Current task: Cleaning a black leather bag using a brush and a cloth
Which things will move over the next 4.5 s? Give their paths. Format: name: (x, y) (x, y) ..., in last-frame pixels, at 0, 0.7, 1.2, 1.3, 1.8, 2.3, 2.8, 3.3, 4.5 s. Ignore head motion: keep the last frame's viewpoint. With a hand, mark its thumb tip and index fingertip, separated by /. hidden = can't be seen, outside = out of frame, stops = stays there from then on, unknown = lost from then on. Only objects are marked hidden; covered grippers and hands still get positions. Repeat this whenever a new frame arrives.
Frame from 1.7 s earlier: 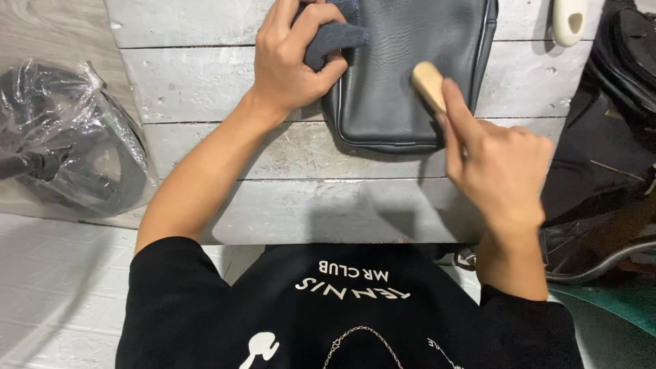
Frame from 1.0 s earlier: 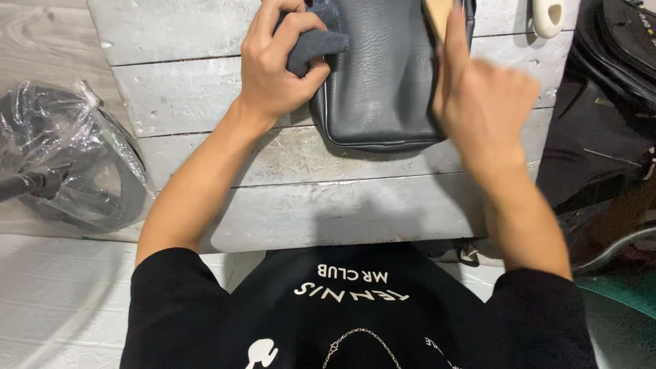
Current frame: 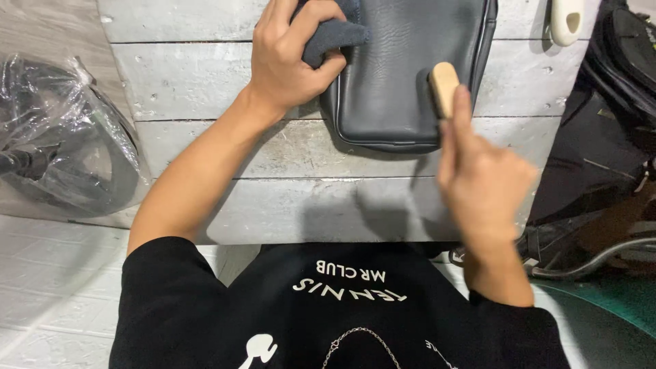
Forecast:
wooden cleaning brush: (445, 90) (378, 53) outside outside (372, 28) (370, 88) (378, 102) outside outside
black leather bag: (406, 67) (413, 50) (401, 48) (402, 49) (413, 51) (415, 53) (416, 52) (409, 52) (410, 51)
right hand: (438, 128)/(455, 90) (388, 91)/(390, 45) (476, 13)/outside (469, 22)/outside (383, 73)/(381, 25) (391, 125)/(384, 83) (401, 138)/(395, 100) (426, 36)/outside (441, 38)/outside

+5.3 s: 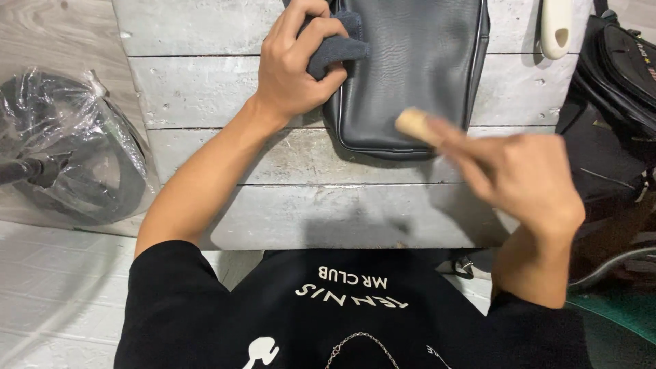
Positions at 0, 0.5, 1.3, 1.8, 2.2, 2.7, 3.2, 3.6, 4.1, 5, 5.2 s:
wooden cleaning brush: (418, 126) (395, 122) (374, 126) (414, 122) (394, 116) (399, 50) outside outside (378, 95) (417, 47) (407, 145)
right hand: (443, 148)/(430, 117) (417, 153)/(409, 118) (406, 159)/(393, 126) (430, 146)/(421, 116) (421, 134)/(408, 101) (431, 69)/(414, 40) (396, 34)/outside (459, 34)/outside (409, 115)/(394, 80) (431, 82)/(430, 43) (439, 158)/(421, 132)

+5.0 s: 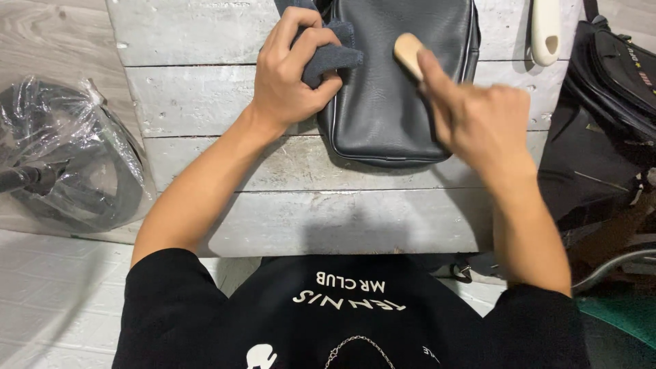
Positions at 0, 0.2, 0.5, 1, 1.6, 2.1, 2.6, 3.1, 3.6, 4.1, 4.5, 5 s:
wooden cleaning brush: (411, 56) (403, 152) (461, 28) (460, 31) (452, 33) (453, 33) (374, 145) (400, 114) (416, 113) (426, 131) (393, 143) (390, 120)
blue-grey cloth: (331, 56) (332, 54) (315, 33) (357, 51) (398, 69) (332, 43) stops
left hand: (329, 67)/(333, 43) (331, 67)/(332, 34) (323, 60)/(315, 18) unknown
right hand: (425, 90)/(424, 52) (434, 165)/(416, 139) (467, 57)/(481, 25) (468, 58)/(481, 24) (461, 61)/(475, 27) (464, 64)/(477, 28) (406, 163)/(399, 127) (413, 145)/(418, 108) (415, 151)/(418, 112) (454, 165)/(427, 132) (447, 147)/(411, 125) (432, 125)/(405, 96)

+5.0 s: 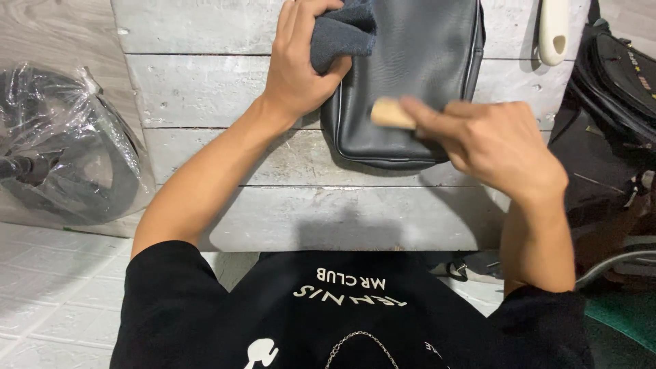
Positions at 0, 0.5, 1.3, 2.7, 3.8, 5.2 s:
wooden cleaning brush: (395, 115) (416, 28) (400, 119) (384, 88) (381, 112) (457, 27)
blue-grey cloth: (341, 35) (338, 31) (339, 28) (336, 27) (338, 29) (433, 70)
left hand: (341, 52)/(338, 10) (338, 51)/(336, 7) (339, 50)/(337, 6) (338, 50)/(335, 5) (338, 53)/(336, 9) (380, 110)/(400, 99)
right hand: (437, 121)/(411, 90) (443, 49)/(428, 16) (427, 141)/(412, 103) (403, 114)/(396, 78) (405, 132)/(398, 100) (464, 69)/(478, 31)

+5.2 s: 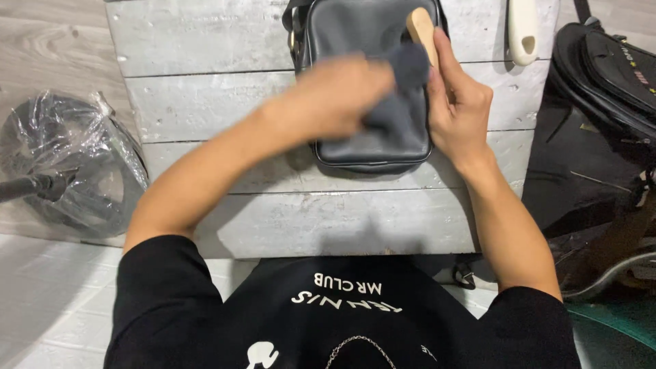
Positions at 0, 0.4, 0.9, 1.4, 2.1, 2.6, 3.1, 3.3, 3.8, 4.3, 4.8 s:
wooden cleaning brush: (422, 36) (420, 39) (421, 40) (440, 38) (449, 34) (452, 32) (448, 48) (444, 44) (413, 38) (346, 68) (338, 85)
blue-grey cloth: (403, 77) (383, 134) (388, 149) (387, 148) (410, 90) (410, 35) (372, 67) (357, 80) (292, 25) (274, 13) (281, 16)
left hand: (357, 117)/(374, 106) (351, 122)/(368, 119) (356, 139)/(370, 141) (355, 125)/(377, 127) (398, 64)/(411, 59) (393, 19)/(400, 20) unknown
right hand: (434, 74)/(441, 38) (428, 73)/(440, 37) (428, 72)/(439, 37) (448, 68)/(457, 31) (453, 70)/(462, 36) (453, 68)/(461, 34) (432, 73)/(456, 36) (437, 69)/(455, 37) (412, 71)/(424, 35) (361, 85)/(357, 45) (354, 103)/(352, 64)

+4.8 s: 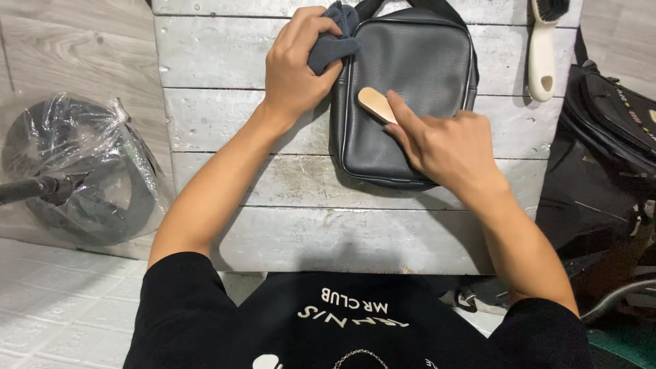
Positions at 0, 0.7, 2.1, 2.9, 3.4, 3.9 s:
wooden cleaning brush: (377, 107) (400, 56) (432, 155) (428, 169) (408, 163) (459, 71)
blue-grey cloth: (333, 41) (335, 46) (338, 54) (337, 55) (338, 57) (308, 49)
left hand: (332, 59)/(335, 36) (332, 61)/(338, 38) (334, 63)/(340, 42) (335, 63)/(330, 42) (335, 62)/(330, 43) (328, 42)/(310, 29)
right hand: (390, 123)/(392, 88) (409, 78)/(421, 43) (442, 177)/(437, 143) (443, 182)/(429, 153) (428, 175)/(421, 143) (464, 107)/(477, 75)

